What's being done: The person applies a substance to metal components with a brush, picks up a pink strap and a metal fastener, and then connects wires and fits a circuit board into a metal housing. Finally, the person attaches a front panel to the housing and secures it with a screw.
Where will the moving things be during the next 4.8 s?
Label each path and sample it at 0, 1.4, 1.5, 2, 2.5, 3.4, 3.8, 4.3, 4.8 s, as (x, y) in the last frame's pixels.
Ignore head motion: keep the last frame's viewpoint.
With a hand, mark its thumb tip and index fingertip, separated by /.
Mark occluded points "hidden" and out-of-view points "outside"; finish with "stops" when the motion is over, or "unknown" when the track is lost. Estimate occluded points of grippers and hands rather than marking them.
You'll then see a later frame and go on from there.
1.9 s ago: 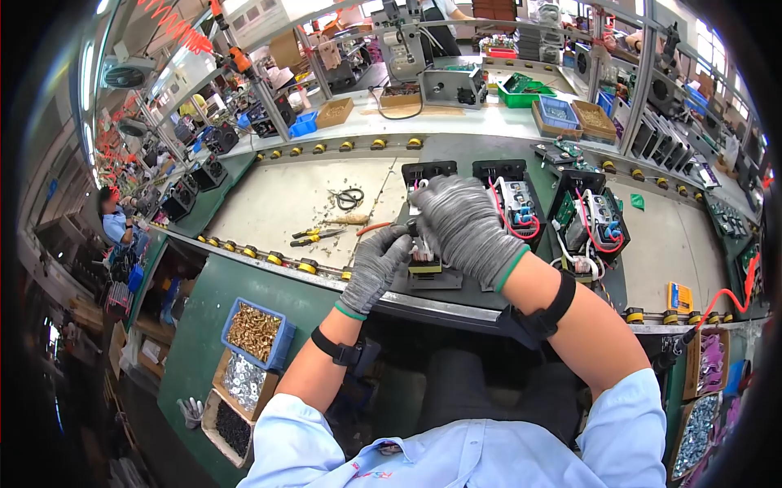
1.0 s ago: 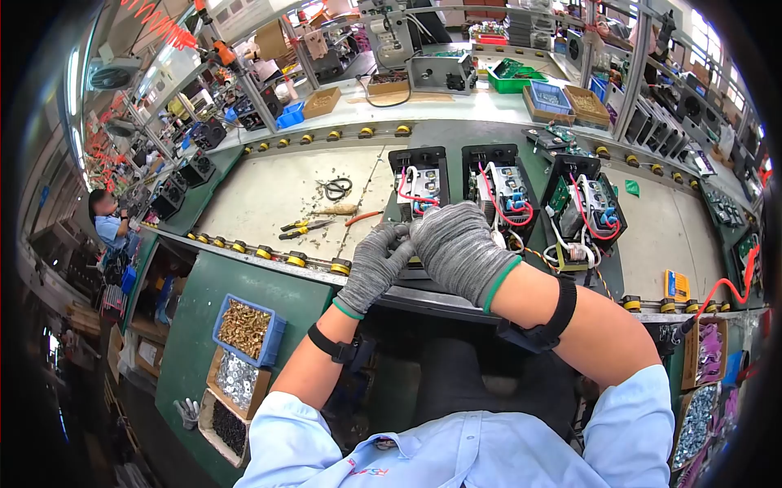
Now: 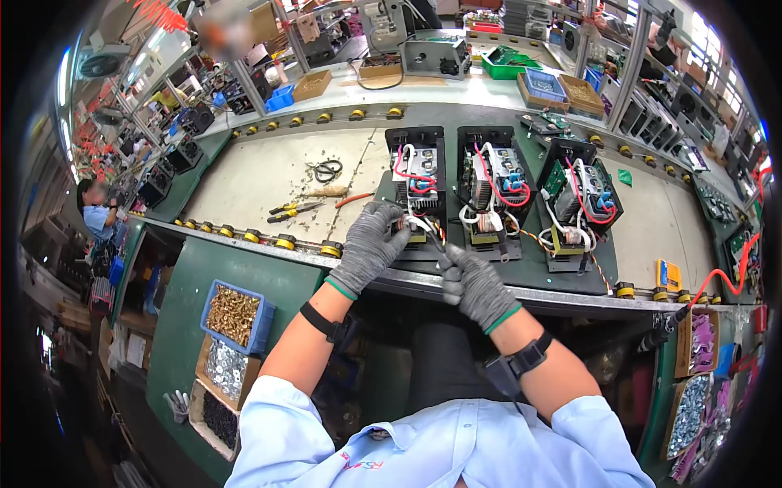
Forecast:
left hand: (408, 228)/(400, 214) (421, 210)/(413, 199) (393, 188)/(387, 193) (388, 252)/(397, 263) (414, 248)/(410, 214) (412, 249)/(416, 221) (414, 246)/(416, 217) (418, 237)/(413, 219) (423, 226)/(410, 222)
right hand: (450, 246)/(449, 262) (457, 237)/(466, 228) (457, 262)/(464, 252) (397, 245)/(395, 260) (419, 254)/(412, 247) (421, 227)/(420, 255) (428, 218)/(427, 242) (425, 252)/(426, 271) (425, 250)/(438, 252)

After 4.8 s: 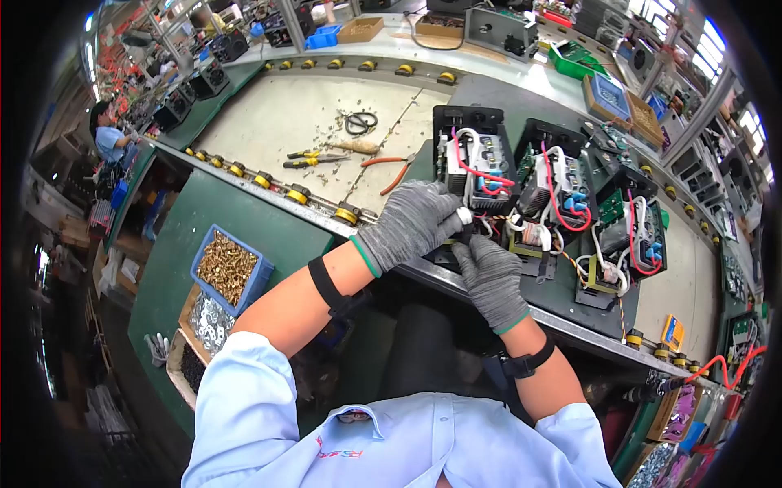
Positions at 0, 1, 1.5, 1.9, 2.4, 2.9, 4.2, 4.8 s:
black chassis with heatsink and wiring: (474, 177) (470, 139) (470, 132) stops
black chassis with heatsink and wiring: (550, 198) (554, 161) (549, 164) (549, 164) (546, 158) (558, 144) (547, 142) (547, 142)
black chassis with heatsink and wiring: (621, 238) (621, 238) (625, 244) (614, 231) (600, 176) (598, 164) stops
vented front panel with green circuit board: hidden (654, 227) (654, 227) (654, 227) (654, 227) (654, 227) (641, 228) (585, 279)
left hand: (463, 222)/(448, 212) (479, 187)/(466, 198) (470, 191)/(450, 188) (538, 231)/(525, 220) (539, 214)/(527, 212) (553, 197)/(534, 190) (460, 235)/(452, 218) (565, 294)/(550, 260)
right hand: (456, 248)/(470, 253) (515, 212)/(525, 221) (625, 300)/(633, 297) (605, 288)/(610, 284) (597, 227)/(596, 211) (584, 217)/(589, 213) (661, 224)/(655, 222) (581, 263)/(565, 229)

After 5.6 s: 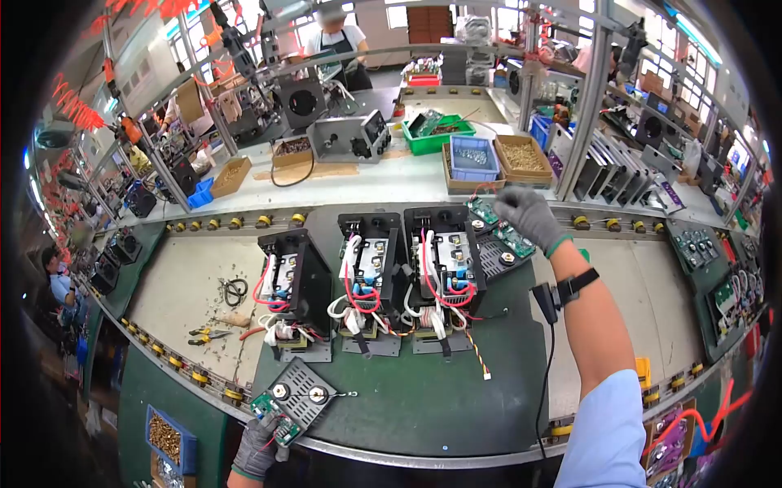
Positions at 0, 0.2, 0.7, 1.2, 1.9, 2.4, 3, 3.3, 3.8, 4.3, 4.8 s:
vented front panel with green circuit board: (502, 250) (502, 250) (502, 250) (506, 260) (562, 348) (492, 418) (396, 417) (403, 418) (393, 414) (383, 416) (383, 416)
vented front panel with green circuit board: (481, 216) (481, 216) (476, 214) (480, 217) (542, 301) (512, 386) (454, 403) (473, 401) stops
left hand: (281, 431)/(280, 419) (271, 416)/(279, 412) (274, 417)/(282, 417) (275, 418)/(281, 415) (265, 417)/(286, 427) (282, 426)/(301, 427) (281, 441)/(305, 440) outside (399, 472)/(399, 456) outside outside
right hand: (496, 203)/(498, 199) (514, 176)/(521, 174) (489, 209)/(506, 211) (493, 229)/(499, 232) (581, 303)/(577, 308) (529, 395)/(521, 394) (454, 426)/(438, 418) (493, 432)/(479, 435) outside/(498, 479) outside outside

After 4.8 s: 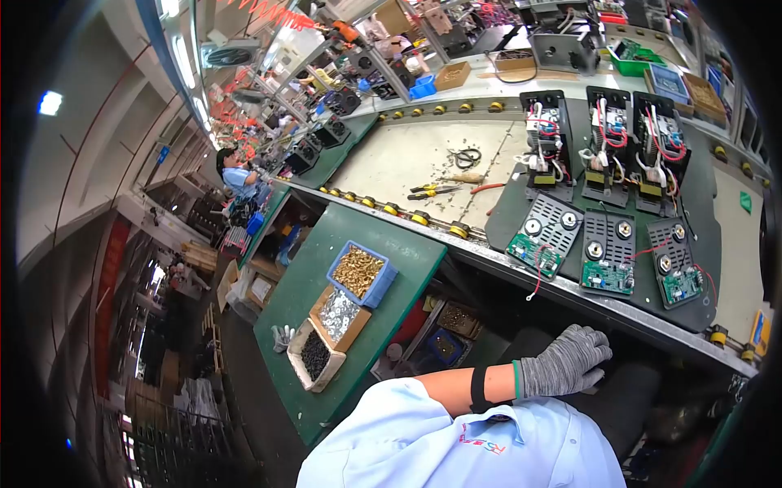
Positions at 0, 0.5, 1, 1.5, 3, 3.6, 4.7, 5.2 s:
bunch of pink-sleeved metal straps: hidden hidden hidden hidden hidden (701, 452) (697, 423) (699, 375)
left hand: (595, 376)/(604, 355) (612, 383)/(620, 363) (618, 403)/(631, 390) (608, 395)/(617, 379) unknown
right hand: (620, 390)/(630, 383) (657, 461)/(667, 455) unknown

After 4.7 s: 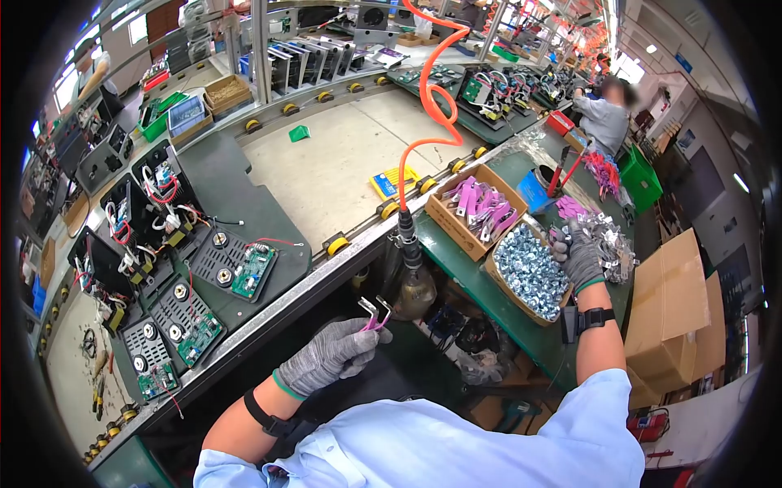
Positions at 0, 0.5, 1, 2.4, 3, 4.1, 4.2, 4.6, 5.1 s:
bunch of pink-sleeved metal straps: (374, 317) (308, 312) (154, 406) (91, 350) (104, 339) stops
left hand: (376, 334)/(385, 343) (303, 328)/(323, 336) (160, 412)/(172, 397) (100, 354)/(99, 348) (110, 340)/(110, 338) (105, 342)/(105, 338) stops
right hand: (574, 217)/(564, 227) (541, 230)/(522, 229) (164, 404)/(175, 401) (94, 340)/(111, 344) (98, 330)/(110, 334) (131, 370)/(126, 359) (135, 364)/(130, 352) stops

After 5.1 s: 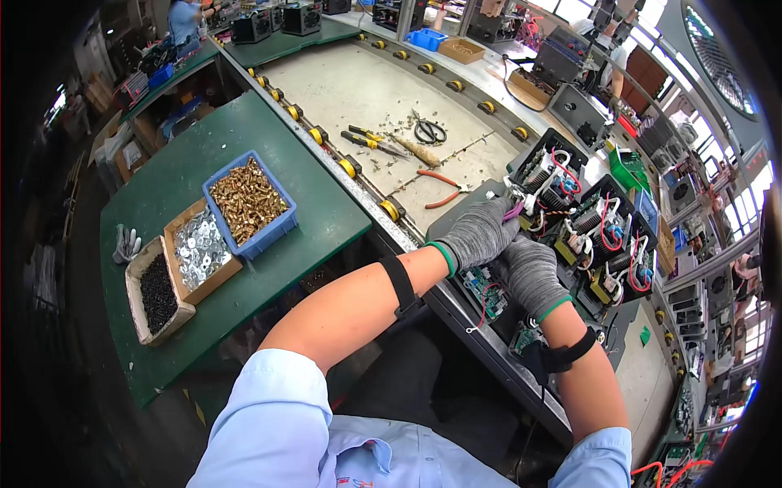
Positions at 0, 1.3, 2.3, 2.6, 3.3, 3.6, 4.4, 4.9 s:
vented front panel with green circuit board: (485, 288) (487, 288) (488, 291) (488, 292) (491, 286) (491, 280) (546, 303) (643, 369)
bunch of pink-sleeved metal straps: (513, 211) (514, 213) (515, 217) (515, 216) (520, 219) (508, 215) (515, 196) (620, 290)
left hand: (517, 220)/(510, 211) (519, 226)/(508, 216) (520, 228)/(509, 219) (519, 228)/(508, 220) (517, 227)/(510, 213) (505, 225)/(503, 207) (535, 211)/(516, 206) (624, 302)/(614, 297)
right hand: (494, 260)/(497, 245) (491, 261)/(499, 247) (487, 260)/(502, 248) (487, 258)/(501, 248) (481, 254)/(495, 238) (475, 252)/(489, 238) (517, 258)/(522, 255) (624, 303)/(608, 301)

